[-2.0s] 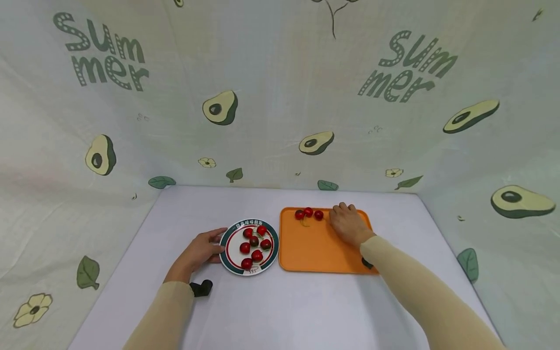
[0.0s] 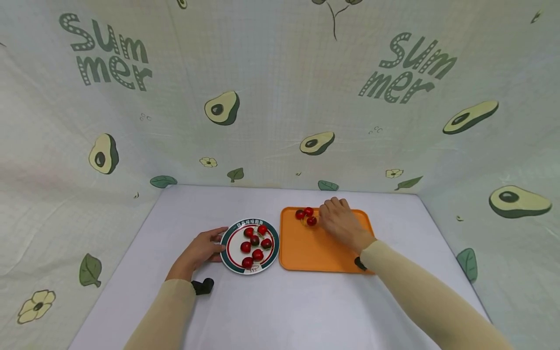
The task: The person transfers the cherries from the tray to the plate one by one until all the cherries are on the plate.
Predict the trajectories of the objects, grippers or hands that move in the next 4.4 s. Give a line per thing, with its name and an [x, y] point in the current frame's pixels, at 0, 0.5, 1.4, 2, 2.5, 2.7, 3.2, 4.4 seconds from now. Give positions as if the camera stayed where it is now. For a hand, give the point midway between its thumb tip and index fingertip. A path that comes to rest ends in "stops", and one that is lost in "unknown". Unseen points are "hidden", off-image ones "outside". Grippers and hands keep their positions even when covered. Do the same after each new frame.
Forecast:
dark red cherry: [312, 221] [298, 222] [256, 239] [240, 252] stops
right hand: [327, 219] [313, 220] [269, 236] [249, 246] [250, 248] [250, 249] [262, 244] [311, 222]

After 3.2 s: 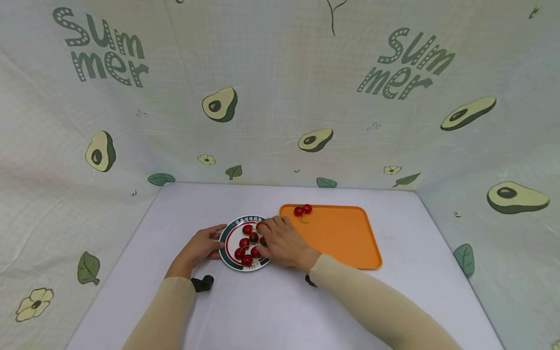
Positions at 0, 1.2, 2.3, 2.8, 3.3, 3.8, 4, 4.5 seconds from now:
red cherry: [307, 208] hidden [313, 210] [319, 213] [311, 215] [291, 220] [280, 221] [253, 226]
right hand: [260, 241] [310, 219] [324, 216] [332, 216] [323, 218] [302, 219] [291, 220] [263, 225]

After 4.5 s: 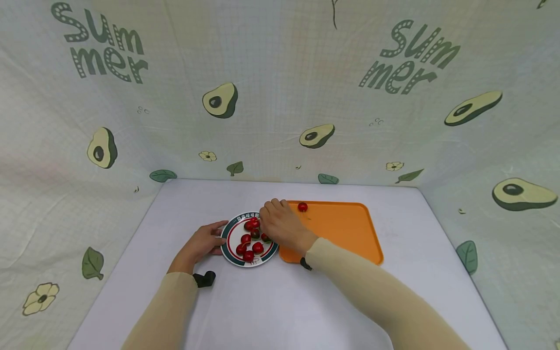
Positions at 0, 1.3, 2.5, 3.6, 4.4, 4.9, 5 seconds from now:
red cherry: [254, 223] [242, 230] stops
right hand: [264, 222] [252, 229] [281, 221] [315, 217] stops

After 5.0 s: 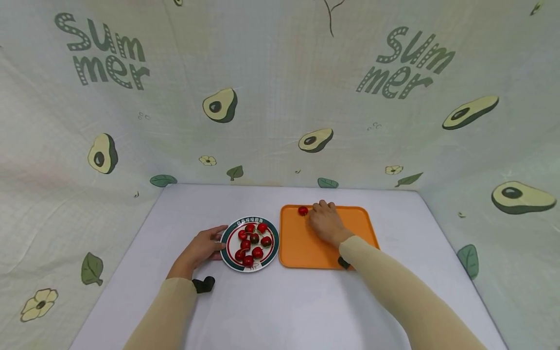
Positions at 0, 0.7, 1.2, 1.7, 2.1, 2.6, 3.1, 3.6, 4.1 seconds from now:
red cherry: [303, 211] [301, 211] [297, 211] [284, 214] [270, 218] [249, 224] [236, 236] [235, 241] [235, 242]
right hand: [315, 221] [317, 216] [310, 216] [298, 218] [284, 222] [263, 228] [249, 238] stops

